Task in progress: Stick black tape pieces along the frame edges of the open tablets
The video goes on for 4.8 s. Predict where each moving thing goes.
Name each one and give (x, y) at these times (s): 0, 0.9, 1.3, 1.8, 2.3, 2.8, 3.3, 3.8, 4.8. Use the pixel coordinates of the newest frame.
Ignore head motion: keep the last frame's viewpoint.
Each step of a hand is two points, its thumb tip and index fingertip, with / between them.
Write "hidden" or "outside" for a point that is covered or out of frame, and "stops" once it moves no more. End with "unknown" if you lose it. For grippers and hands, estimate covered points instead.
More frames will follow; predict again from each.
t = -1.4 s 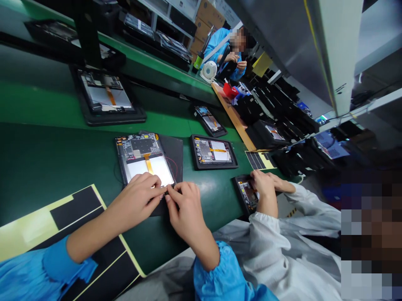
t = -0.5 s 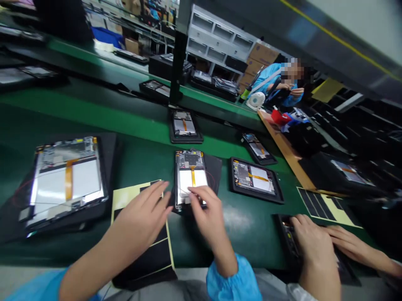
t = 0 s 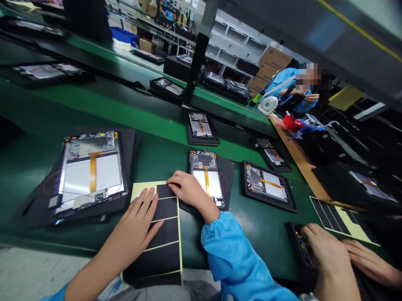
open tablet on flat black mat: (206, 177) (206, 177) (206, 177) (214, 184) (212, 184) (203, 184) stops
small black tape piece: (162, 183) (185, 171) (226, 162) (236, 178) (241, 178) (227, 189) stops
left hand: (163, 222)/(158, 195) (164, 212)/(160, 189) (160, 169)/(155, 158) (232, 179)/(229, 170) (221, 164)/(217, 164) (222, 176)/(227, 172) (220, 180)/(227, 180) (221, 179)/(228, 177) (215, 184)/(229, 182)
right hand: (169, 184)/(164, 187) (181, 169)/(178, 172) (229, 166)/(226, 158) (245, 182)/(237, 179) (241, 185)/(241, 173) (219, 203)/(228, 185) (218, 205)/(228, 187) (220, 198)/(225, 185) (221, 200)/(226, 189)

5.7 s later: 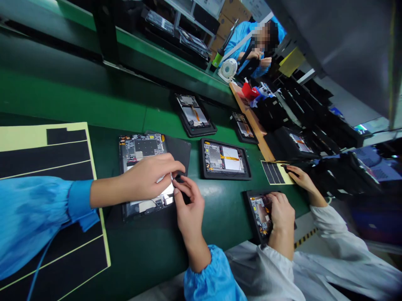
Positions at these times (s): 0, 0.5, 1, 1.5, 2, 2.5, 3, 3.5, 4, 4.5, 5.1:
small black tape piece: (178, 178) (178, 178) (176, 178) (177, 176) (176, 176) (171, 169) hidden hidden hidden hidden hidden
left hand: (167, 174)/(181, 172) (166, 167)/(181, 167) (165, 163)/(178, 163) (166, 167)/(183, 168) (166, 159)/(178, 161) (164, 157)/(174, 161) (165, 156)/(178, 158) (166, 158)/(182, 153) (133, 165)/(137, 146) (131, 169)/(127, 148) (130, 167)/(125, 148)
right hand: (176, 188)/(179, 178) (173, 189)/(180, 179) (176, 188)/(178, 180) (174, 188)/(180, 175) (176, 186)/(179, 175) (168, 172)/(171, 168) (171, 164)/(172, 160) (163, 187)/(165, 171) (159, 183)/(161, 166) (167, 172)/(159, 167) (170, 176)/(163, 171)

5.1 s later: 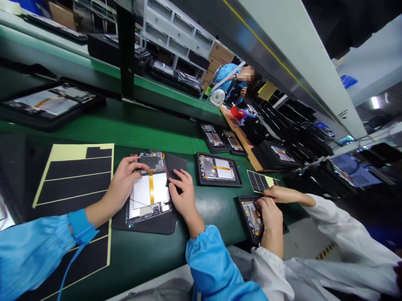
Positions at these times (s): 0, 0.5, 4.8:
open tablet on flat black mat: (150, 187) (149, 189) (151, 90)

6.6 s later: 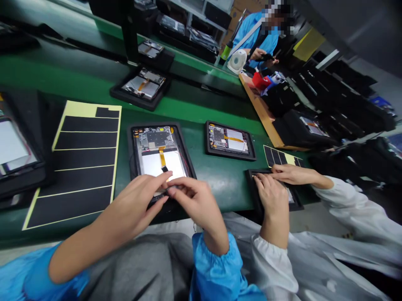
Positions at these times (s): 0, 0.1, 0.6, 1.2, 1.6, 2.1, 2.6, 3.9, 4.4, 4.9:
small black tape piece: (165, 170) (168, 167) (172, 171) (169, 172) (173, 181) (174, 169) (178, 153) (197, 174) (203, 182) (207, 187)
left hand: (162, 195)/(169, 174) (170, 194)/(181, 174) (156, 190)/(178, 174) (155, 192)/(176, 177) (157, 202)/(177, 186) (175, 191)/(182, 174) (175, 177)/(184, 156) (174, 185)/(185, 178) (174, 187)/(187, 180) unknown
right hand: (171, 188)/(164, 187) (193, 176)/(189, 174) (183, 184)/(181, 185) (180, 186)/(178, 184) (183, 186)/(178, 187) (184, 186)/(182, 180) (183, 183)/(178, 175) (203, 175)/(197, 172) unknown

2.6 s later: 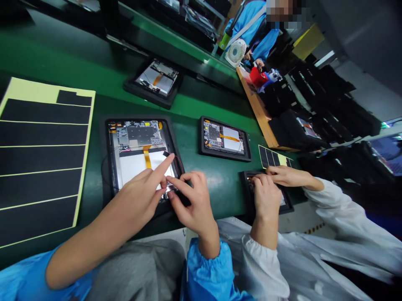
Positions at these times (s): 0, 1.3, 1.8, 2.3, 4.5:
small black tape piece: (166, 154) (188, 179) (195, 184) (199, 187) (182, 183)
left hand: (162, 182)/(174, 157) (160, 193)/(174, 183) (160, 196)/(177, 186) unknown
right hand: (172, 190)/(165, 180) (196, 181)/(189, 177) unknown

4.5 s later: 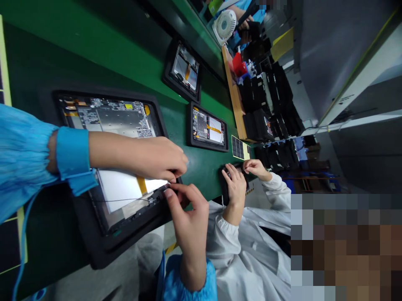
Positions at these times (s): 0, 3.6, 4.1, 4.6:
left hand: (172, 178)/(168, 180) (162, 204)/(159, 191) (157, 207)/(169, 193) (163, 179)/(162, 190)
right hand: (170, 188)/(165, 189) (182, 188)/(177, 186) (182, 192)/(172, 181) (183, 193)/(169, 183)

